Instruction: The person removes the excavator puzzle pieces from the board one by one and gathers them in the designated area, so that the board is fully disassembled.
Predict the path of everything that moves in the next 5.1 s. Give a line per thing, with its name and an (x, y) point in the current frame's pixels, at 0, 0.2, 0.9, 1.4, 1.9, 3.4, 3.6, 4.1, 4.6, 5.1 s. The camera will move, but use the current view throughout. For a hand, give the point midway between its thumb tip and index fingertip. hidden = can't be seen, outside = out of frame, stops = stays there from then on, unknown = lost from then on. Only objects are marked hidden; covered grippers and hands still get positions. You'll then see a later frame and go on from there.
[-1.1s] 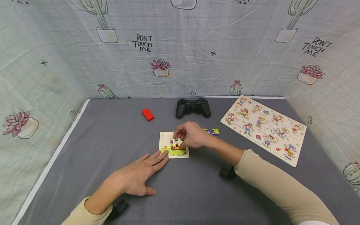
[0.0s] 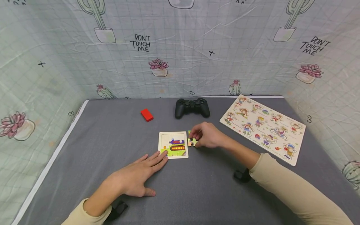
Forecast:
right hand: (192, 143) (193, 143) (193, 145) (193, 145) (193, 144) (172, 143) stops

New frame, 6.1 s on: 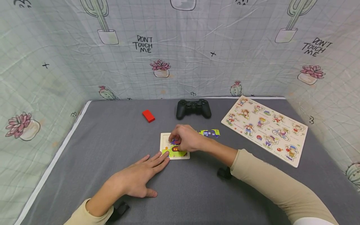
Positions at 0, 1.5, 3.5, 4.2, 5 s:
purple and red excavator puzzle piece: (175, 142) (188, 142) (205, 142) (206, 143) (205, 145)
right hand: (172, 146) (187, 144) (204, 144) (204, 145) (197, 141)

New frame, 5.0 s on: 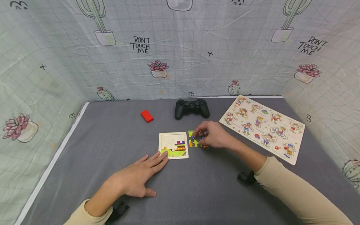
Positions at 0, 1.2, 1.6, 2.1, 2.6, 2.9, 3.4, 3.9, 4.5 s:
blue and yellow excavator puzzle piece: (181, 144) (181, 144) (180, 143) (180, 142) (180, 142) (180, 143) (182, 141) (191, 141) (204, 140)
right hand: (195, 140) (178, 145) (178, 146) (178, 146) (179, 145) (178, 145) (181, 145) (190, 144) (203, 141)

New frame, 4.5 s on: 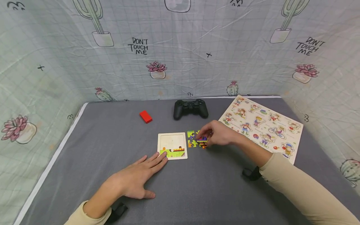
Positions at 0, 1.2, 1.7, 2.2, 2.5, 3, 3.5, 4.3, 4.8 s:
blue and yellow excavator puzzle piece: (203, 141) (213, 141) stops
right hand: (202, 142) (212, 143) (213, 143) (212, 143) (212, 144) (210, 142) (198, 141) (169, 150) (166, 152)

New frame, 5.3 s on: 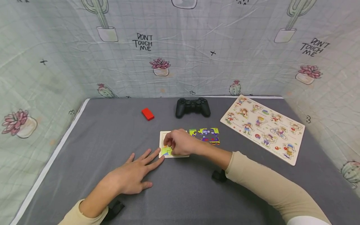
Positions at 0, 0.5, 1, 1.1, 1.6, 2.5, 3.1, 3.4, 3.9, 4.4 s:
green puzzle piece with blue patch: (166, 151) (166, 151) (166, 151) (166, 151) (167, 150) (176, 149) (184, 150) (189, 151) (194, 152) (195, 153)
right hand: (168, 150) (167, 150) (166, 152) (166, 151) (167, 150) (176, 148) (185, 149) (191, 151) (195, 152) (196, 153)

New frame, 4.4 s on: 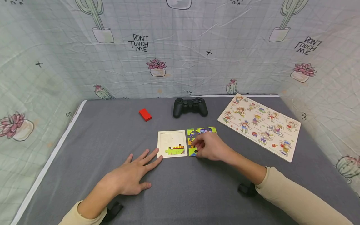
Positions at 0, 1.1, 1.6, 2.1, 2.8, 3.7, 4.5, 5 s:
right hand: (194, 152) (195, 152) (186, 149) (173, 151) (170, 152) (171, 152) (170, 151) (175, 151)

